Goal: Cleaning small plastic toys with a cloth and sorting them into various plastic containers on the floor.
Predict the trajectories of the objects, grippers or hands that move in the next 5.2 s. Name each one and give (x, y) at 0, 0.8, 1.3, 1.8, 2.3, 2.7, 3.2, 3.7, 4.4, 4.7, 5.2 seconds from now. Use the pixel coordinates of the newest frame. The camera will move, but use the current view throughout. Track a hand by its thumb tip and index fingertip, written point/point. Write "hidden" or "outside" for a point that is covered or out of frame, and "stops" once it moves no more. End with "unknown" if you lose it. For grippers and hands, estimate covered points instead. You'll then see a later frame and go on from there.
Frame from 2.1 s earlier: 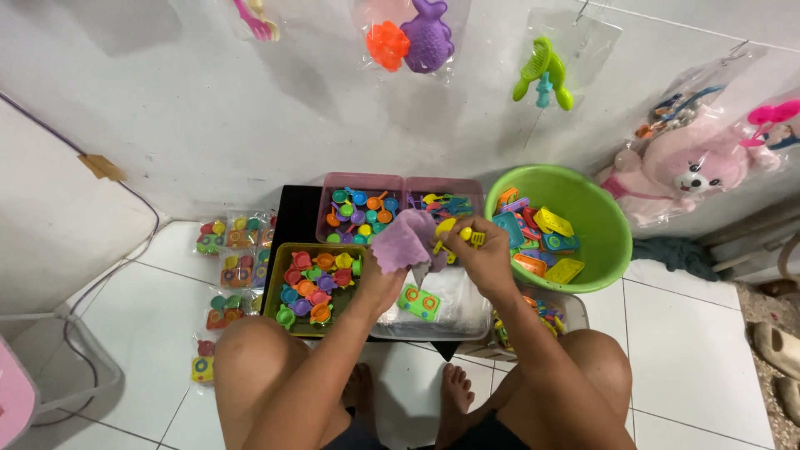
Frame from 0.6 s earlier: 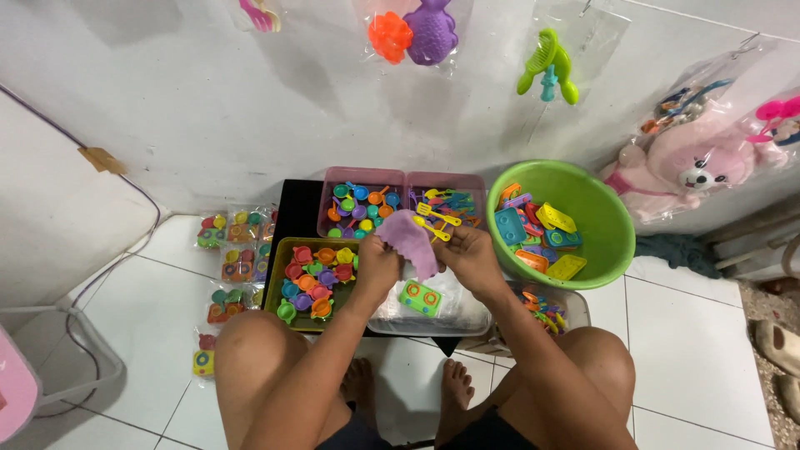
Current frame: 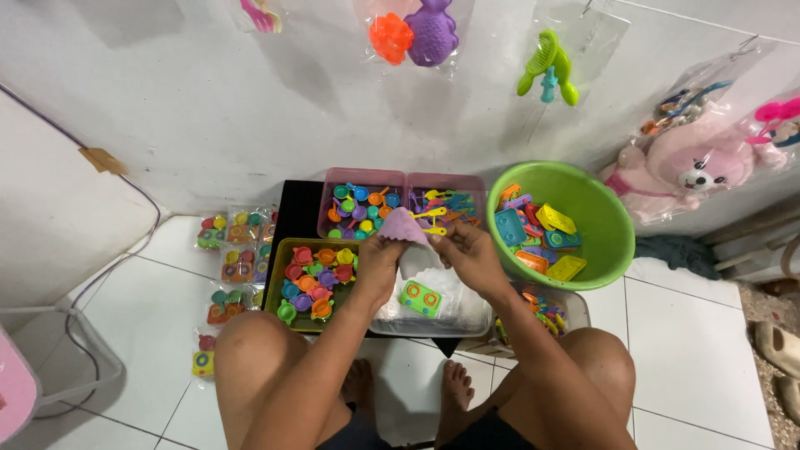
purple cleaning cloth: (405, 233) (418, 251) (422, 248) (411, 240) (424, 247) (424, 243) (418, 242) (427, 253) (418, 245) stops
yellow toy utensil set: (431, 221) (432, 227) (435, 223) (432, 239) (440, 226) (439, 226) (440, 229) (443, 233) (436, 225) stops
left hand: (411, 242)/(410, 233) (426, 241)/(418, 234) (422, 250)/(419, 242) (412, 233)/(414, 227) (427, 254)/(424, 240) (423, 253)/(421, 244) (422, 245)/(413, 244) (426, 250)/(423, 245) (415, 252)/(411, 230) stops
right hand: (434, 239)/(437, 245) (444, 250)/(433, 242) (453, 222)/(452, 230) (446, 230)/(447, 235) (441, 236)/(442, 234) (440, 238)/(442, 237) (448, 229)/(450, 229) (454, 225)/(455, 222) (446, 235)/(452, 219) stops

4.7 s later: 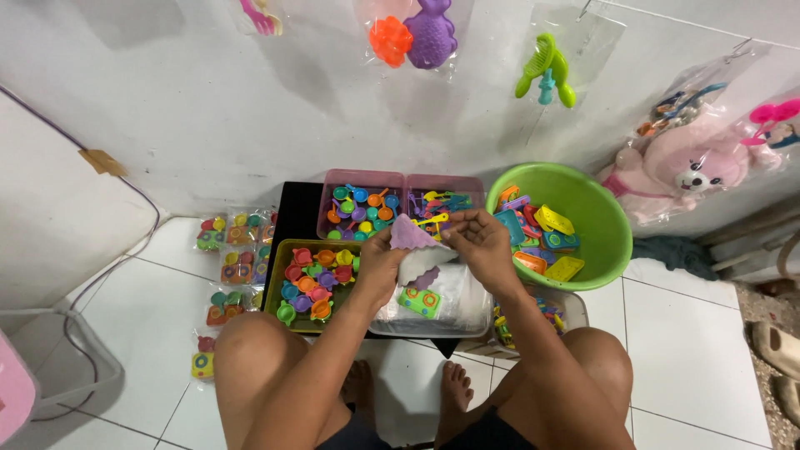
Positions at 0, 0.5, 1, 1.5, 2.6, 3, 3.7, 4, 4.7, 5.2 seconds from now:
purple cleaning cloth: (418, 246) (418, 248) (410, 248) (426, 252) (422, 250) (420, 248) (400, 227) (404, 243) (387, 232) (403, 233)
yellow toy utensil set: (434, 225) (433, 225) (440, 221) (427, 217) (424, 212) (428, 210) (436, 212) (408, 238) (411, 226) (430, 228)
left hand: (416, 252)/(413, 231) (415, 254)/(412, 231) (402, 243)/(404, 227) (423, 237)/(420, 232) (422, 240)/(417, 236) (420, 237)/(411, 227) (379, 213)/(399, 210) (369, 226)/(400, 218) (350, 222)/(380, 208) (381, 228)/(399, 222)
right hand: (444, 234)/(452, 217) (445, 232)/(452, 219) (457, 225)/(461, 215) (444, 234)/(449, 219) (439, 244)/(445, 215) (438, 246)/(445, 216) (440, 239)/(453, 213) (424, 248)/(422, 232) (428, 249)/(423, 253) (440, 241)/(450, 220)

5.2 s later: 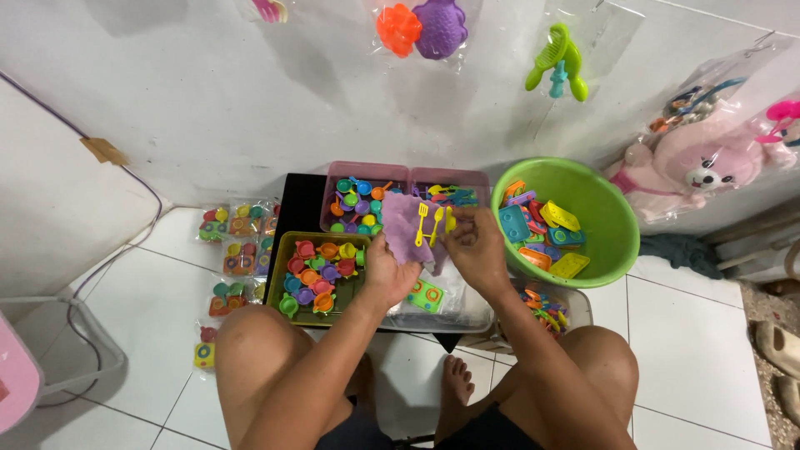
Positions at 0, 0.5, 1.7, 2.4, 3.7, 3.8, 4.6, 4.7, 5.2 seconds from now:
purple cleaning cloth: (408, 229) (433, 246) (405, 227) (353, 211) (281, 197) (279, 195) (345, 205) (370, 221) (400, 235)
yellow toy utensil set: (434, 224) (449, 221) (434, 222) (423, 293) stops
purple toy pan: hidden hidden hidden hidden hidden hidden (361, 195) (378, 206) (413, 228)
left hand: (385, 223)/(404, 217) (430, 244)/(429, 227) (374, 215)/(394, 207) (308, 213)/(319, 197) (195, 262)/(213, 248) (198, 263)/(216, 249) (323, 202)/(342, 193) (354, 208)/(367, 200) (389, 246)/(392, 247)
right hand: (445, 237)/(456, 216) (447, 233)/(459, 214) (443, 236)/(453, 213) (435, 265)/(435, 251) (366, 199)/(358, 196) (363, 200)/(355, 198) (365, 204)/(365, 198) (378, 223)/(377, 215) (423, 233)/(423, 223)

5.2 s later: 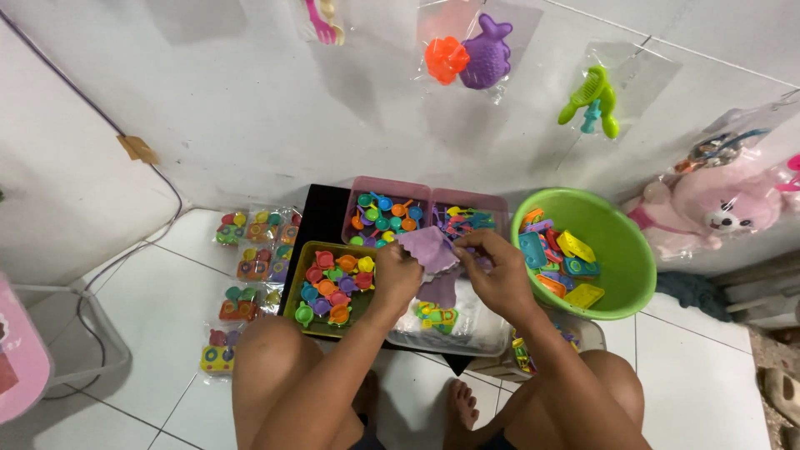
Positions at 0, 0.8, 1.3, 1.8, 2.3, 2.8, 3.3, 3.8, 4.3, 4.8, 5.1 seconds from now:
purple cleaning cloth: (430, 255) (439, 260) (449, 273) (422, 245) (432, 256) (438, 261) (437, 254) (444, 260) (444, 256) (448, 261) (447, 266)
purple toy pan: (446, 249) (444, 254) (452, 263) (440, 254) hidden hidden hidden hidden hidden (468, 256) (473, 257)
left hand: (418, 265)/(421, 265) (438, 252)/(442, 256) (437, 285)/(433, 284) (420, 258)/(415, 264) (429, 261)/(432, 245) (435, 263)/(445, 253) (429, 273)/(431, 271) (440, 264)/(443, 257) (443, 263)/(449, 256) (450, 267)/(451, 260) (453, 270)/(453, 265)
right hand: (455, 254)/(457, 245) (453, 259)/(453, 263) (464, 269)/(469, 271) (448, 268)/(447, 270) (450, 273)/(451, 275) (452, 273)/(455, 276) (453, 278)/(455, 281) (456, 277)/(454, 281) (462, 273)/(466, 276) (476, 259)/(474, 243) (477, 269)/(480, 241)

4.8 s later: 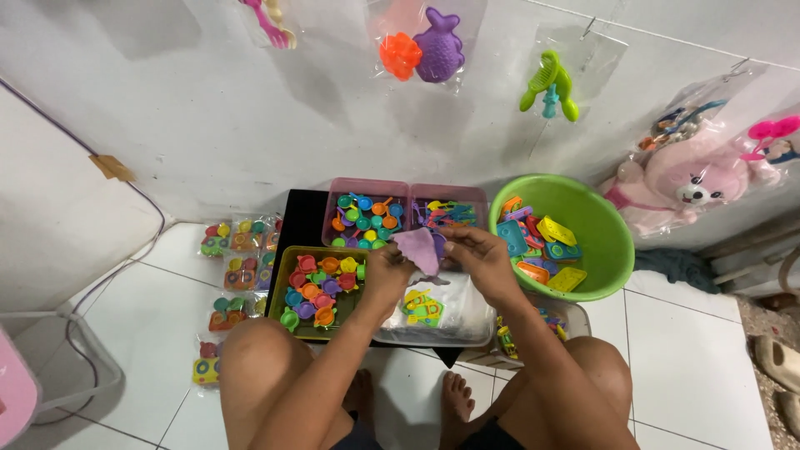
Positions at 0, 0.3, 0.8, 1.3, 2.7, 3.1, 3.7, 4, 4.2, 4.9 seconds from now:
purple cleaning cloth: (419, 250) (418, 255) (418, 263) (407, 239) (417, 245) (401, 247) (419, 264) (423, 256) (429, 255) (423, 247)
purple toy pan: (438, 244) (443, 244) (442, 242) (463, 229) (443, 245) (423, 236) hidden hidden hidden (444, 244)
left hand: (421, 256)/(421, 249) (425, 259)/(424, 253) (428, 262)/(423, 249) (411, 241)/(417, 242) (420, 248)/(423, 253) (409, 240)/(408, 241) (425, 257)/(425, 255) (426, 264)/(426, 244) (433, 270)/(432, 242) (429, 263)/(423, 241)
right hand: (445, 245)/(443, 230) (447, 256)/(448, 227) (448, 253)/(453, 227) (463, 244)/(473, 219) (432, 253)/(443, 234) (428, 261)/(433, 248) (442, 259)/(438, 255) (441, 253)/(446, 245) (449, 248)/(453, 241) (454, 242)/(459, 237)

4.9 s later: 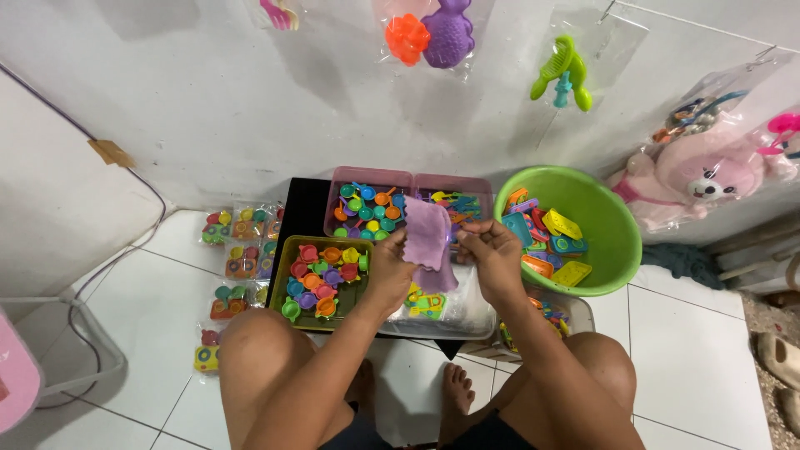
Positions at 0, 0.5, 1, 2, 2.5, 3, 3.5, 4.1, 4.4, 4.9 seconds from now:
purple cleaning cloth: (428, 240) (420, 247) (417, 248) (390, 229) (340, 212) (331, 224) (317, 208) (296, 211) (298, 212) (400, 281)
purple toy pan: (449, 238) hidden hidden (430, 242) (439, 282) (419, 274) (419, 274) (419, 274) (419, 274) hidden
orange toy pot: hidden hidden hidden hidden hidden hidden hidden hidden (343, 276) (412, 263)
left hand: (434, 256)/(427, 234) (424, 243)/(418, 234) (417, 243)/(418, 234) (385, 222)/(387, 215) (299, 212)/(312, 202) (303, 196)/(320, 196) (288, 206)/(297, 211) (309, 222)/(316, 220) (336, 226)/(343, 221) (400, 261)/(407, 248)
right hand: (459, 236)/(464, 231) (445, 243)/(451, 239) (439, 250)/(444, 244) (452, 248)/(452, 239) (453, 290)/(453, 287) (385, 268)/(393, 251) (313, 249)/(309, 244) (329, 304)/(324, 292) (343, 288)/(350, 278) (403, 274)/(416, 251)

